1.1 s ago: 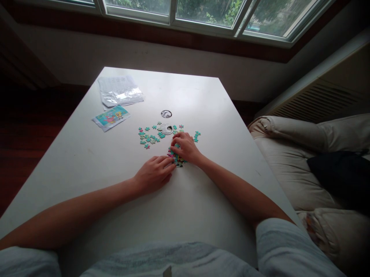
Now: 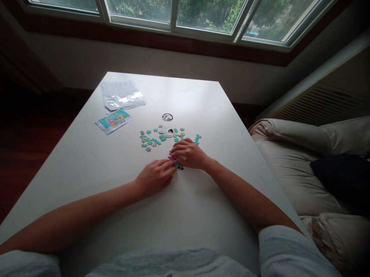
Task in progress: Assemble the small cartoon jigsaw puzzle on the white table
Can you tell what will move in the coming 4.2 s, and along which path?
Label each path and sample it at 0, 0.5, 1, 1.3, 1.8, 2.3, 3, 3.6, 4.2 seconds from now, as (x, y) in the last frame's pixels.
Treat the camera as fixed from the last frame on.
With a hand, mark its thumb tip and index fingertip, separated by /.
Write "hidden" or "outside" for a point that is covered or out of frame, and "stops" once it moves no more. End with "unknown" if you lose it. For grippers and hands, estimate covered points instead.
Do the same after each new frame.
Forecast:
teal and pink puzzle piece: (142, 133) (142, 133) (142, 133) (143, 132) (143, 132) (161, 143) (166, 149) (166, 153) (167, 154)
left hand: (171, 175)/(176, 171) (164, 159)/(170, 157) (143, 132)/(142, 132) (144, 133)/(142, 133) (145, 132)/(145, 130) (160, 142)/(162, 142) (164, 149)/(167, 149) (164, 154)/(166, 155) (166, 155)/(165, 156)
right hand: (175, 158)/(170, 159) (180, 144)/(177, 146) (180, 146)/(177, 148) (177, 151)/(175, 153) (175, 154)/(173, 155) (174, 156)/(173, 157) stops

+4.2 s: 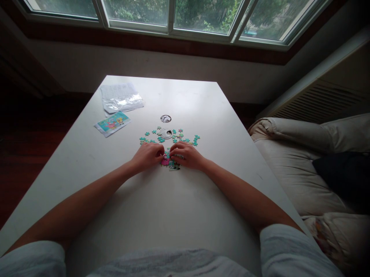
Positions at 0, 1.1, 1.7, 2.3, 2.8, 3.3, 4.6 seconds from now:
large bunch of teal puzzle pieces: (150, 139) (152, 138) (153, 139) (153, 139) (153, 142) (155, 146) (155, 141)
small bunch of teal puzzle pieces: (184, 138) (178, 136) (179, 137) (178, 138) (180, 142) (179, 146) (182, 139)
left hand: (163, 156)/(162, 157) (159, 142)/(161, 139) (159, 143)/(161, 135) (161, 141)/(162, 132) (162, 153)/(163, 139) (160, 155)/(164, 143) (152, 136)/(154, 133)
right hand: (172, 158)/(170, 158) (175, 141)/(173, 132) (174, 142)/(172, 135) (173, 141)/(170, 134) (182, 138)/(182, 131) (175, 151)/(172, 139) (180, 148)/(178, 132)

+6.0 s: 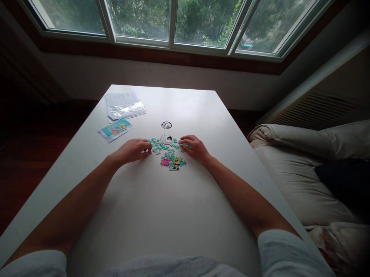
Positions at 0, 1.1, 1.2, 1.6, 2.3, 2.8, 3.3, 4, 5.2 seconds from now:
teal puzzle piece: (150, 148) (152, 149) (152, 149) (155, 149) (161, 151) (163, 154) (163, 154) (165, 157) hidden
left hand: (148, 153)/(150, 153) (152, 152)/(152, 153) (152, 153)/(152, 153) (154, 152)/(156, 151) (162, 152)/(164, 149) (163, 155)/(164, 155) (162, 156)/(163, 156) (163, 158)/(165, 160) (165, 156)/(164, 156)
right hand: (181, 146)/(179, 144) (170, 161)/(169, 159) (170, 161)/(169, 159) (169, 160)/(168, 159) (171, 160)/(171, 160) (171, 159)/(171, 160) (171, 159)/(171, 160) (171, 159)/(171, 161) (180, 140)/(177, 140)

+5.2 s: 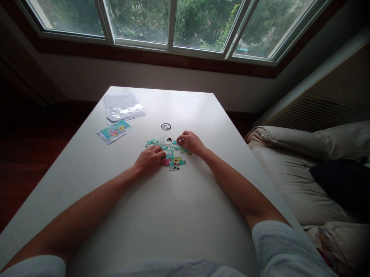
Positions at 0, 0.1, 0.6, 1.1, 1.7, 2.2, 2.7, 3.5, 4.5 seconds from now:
pale pink and green puzzle piece: (179, 142) (179, 142) (180, 141) (180, 142) (174, 153) (172, 158) stops
left hand: (166, 158)/(165, 158) (165, 158)/(165, 158) (164, 157)/(167, 158) (164, 157)/(167, 158) (166, 157)/(167, 158) (170, 159)/(170, 158) (172, 159)/(171, 159) (171, 159)/(172, 154) (171, 160)/(172, 158)
right hand: (180, 142)/(177, 142) (180, 143)/(177, 142) (179, 144)/(179, 142) (179, 144)/(178, 142) (175, 154)/(177, 153) (173, 162)/(174, 160) (174, 160)/(176, 158) (174, 160)/(173, 158) (177, 159)/(175, 160)

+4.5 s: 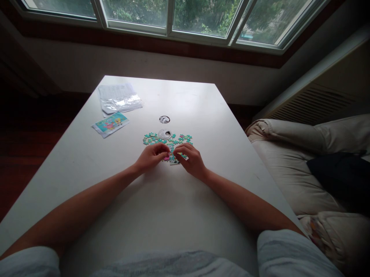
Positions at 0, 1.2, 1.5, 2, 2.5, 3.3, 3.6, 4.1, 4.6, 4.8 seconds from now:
pale pink and green puzzle piece: (172, 153) (162, 162) stops
pale puzzle edge piece: hidden (187, 148) (187, 148) (187, 148) (187, 148) (188, 147) (188, 147) (188, 147) (186, 149) (175, 156)
left hand: (169, 154)/(170, 153) (159, 152)/(162, 152) (159, 152)/(162, 152) (160, 152)/(162, 152) (160, 152)/(162, 152) (160, 152)/(161, 152) (160, 153)/(161, 152) (164, 156)/(166, 155) (166, 158)/(166, 156) (167, 159)/(167, 156)
right hand: (176, 154)/(173, 155) (166, 165)/(164, 166) (165, 165)/(164, 167) (166, 168)/(162, 168) (166, 169)/(163, 169) (190, 149)/(188, 146) (190, 149)/(188, 148) (190, 150)/(188, 148) (187, 150)/(186, 150) (177, 158)/(175, 158)

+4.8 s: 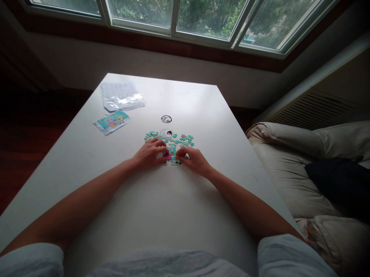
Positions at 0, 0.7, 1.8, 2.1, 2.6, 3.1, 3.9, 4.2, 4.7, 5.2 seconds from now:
pale puzzle edge piece: (177, 155) (169, 162) stops
left hand: (169, 158)/(169, 155) (167, 161)/(169, 156) (167, 160)/(169, 155) (168, 162)/(168, 155) (168, 161)/(173, 145) (168, 159)/(173, 148) stops
right hand: (179, 157)/(177, 157) (170, 162)/(169, 163) (175, 158)/(174, 159) (188, 136)/(185, 134) (183, 135)/(182, 134) (184, 134)/(181, 133) (185, 134)/(185, 133) (185, 133)/(183, 131) stops

